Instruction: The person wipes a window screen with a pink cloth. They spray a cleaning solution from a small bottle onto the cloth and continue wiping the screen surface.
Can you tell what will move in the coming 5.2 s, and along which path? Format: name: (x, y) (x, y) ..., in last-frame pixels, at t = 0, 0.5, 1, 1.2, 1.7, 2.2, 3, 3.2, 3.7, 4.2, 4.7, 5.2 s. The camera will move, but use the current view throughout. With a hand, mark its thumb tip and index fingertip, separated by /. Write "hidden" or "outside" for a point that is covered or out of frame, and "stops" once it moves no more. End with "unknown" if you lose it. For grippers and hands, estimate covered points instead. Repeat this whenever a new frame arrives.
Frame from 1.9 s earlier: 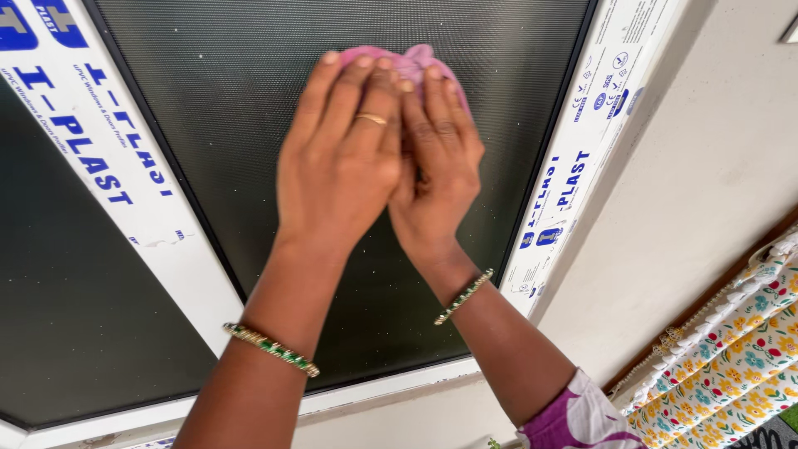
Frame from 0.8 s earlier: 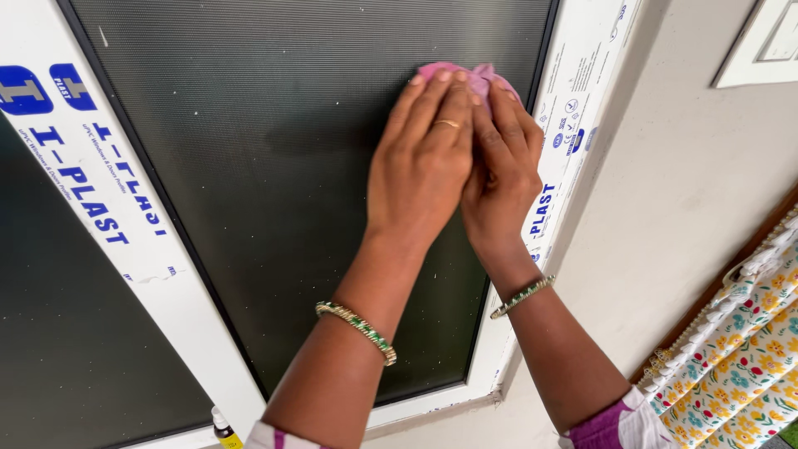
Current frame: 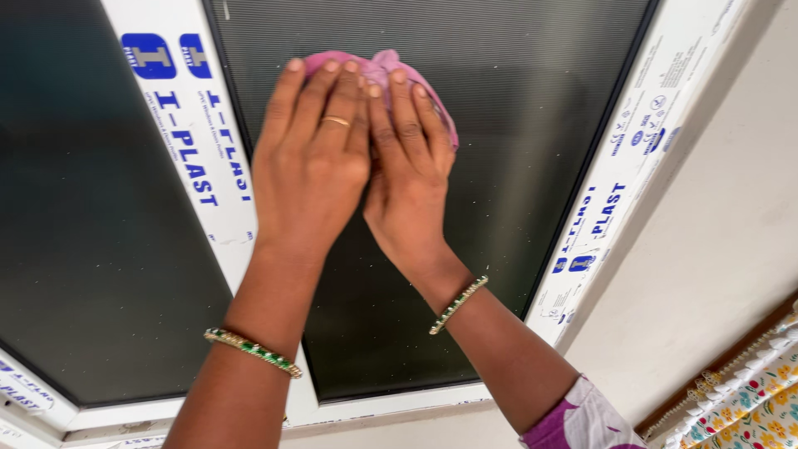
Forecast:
pink cloth: (379, 75) (288, 100) (295, 138) (331, 135) (379, 137) (298, 173) (418, 133) (449, 129) (491, 160) (546, 112) (539, 219) (517, 182)
left hand: (346, 123)/(352, 89) (264, 143)/(266, 118) (290, 193)/(286, 156) (325, 196)/(321, 154) (353, 190)/(355, 149) (282, 226)/(280, 189) (401, 188)/(402, 146) (426, 187)/(431, 145) (471, 209)/(476, 168) (522, 168)/(534, 124) (507, 258)/(534, 222) (484, 222)/(506, 183)
right hand: (385, 143)/(374, 88) (314, 159)/(283, 113) (322, 197)/(294, 153) (353, 191)/(334, 150) (376, 193)/(369, 145) (314, 230)/(293, 184) (429, 190)/(418, 142) (459, 185)/(447, 141) (494, 209)/(490, 168) (543, 174)/(548, 125) (491, 261)/(538, 224) (466, 233)/(512, 187)

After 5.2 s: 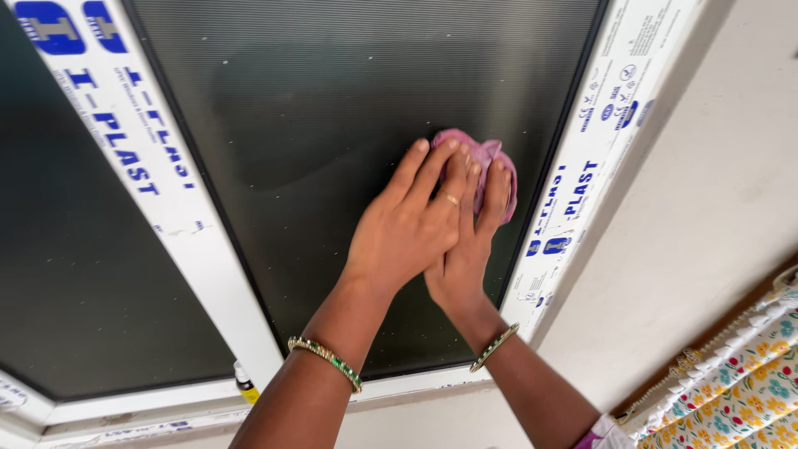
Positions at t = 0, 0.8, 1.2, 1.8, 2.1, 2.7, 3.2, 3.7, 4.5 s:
pink cloth: (479, 160) (286, 80) (249, 127) (261, 200) (269, 233) (287, 290) (314, 221) (377, 116) (415, 273)
left hand: (446, 203)/(467, 160) (265, 138)/(262, 95) (235, 184)/(226, 142) (240, 241)/(238, 212) (246, 274)/(248, 249) (269, 333)/(271, 300) (284, 287)/(295, 235) (349, 189)/(352, 135) (391, 312)/(396, 280)
right hand: (427, 215)/(474, 165) (294, 151)/(276, 88) (265, 187)/(242, 137) (279, 245)/(253, 211) (286, 277)/(258, 245) (301, 325)/(278, 297) (326, 274)/(303, 234) (388, 177)/(367, 132) (413, 310)/(408, 280)

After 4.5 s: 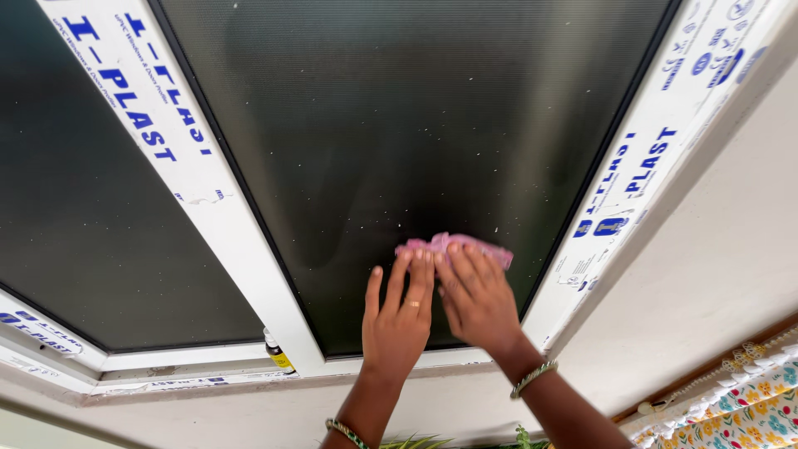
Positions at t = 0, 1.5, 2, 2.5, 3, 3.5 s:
pink cloth: (446, 248) (569, 106) (523, 226) (462, 245) (377, 57) (390, 174)
left hand: (419, 289)/(425, 255) (532, 158)/(546, 114) (490, 262)/(503, 231) (432, 284)/(446, 248) (351, 139)/(349, 79) (359, 220)/(368, 186)
right hand: (442, 287)/(438, 255) (555, 176)/(564, 120) (509, 269)/(515, 233) (462, 293)/(463, 252) (401, 140)/(372, 71) (397, 221)/(383, 182)

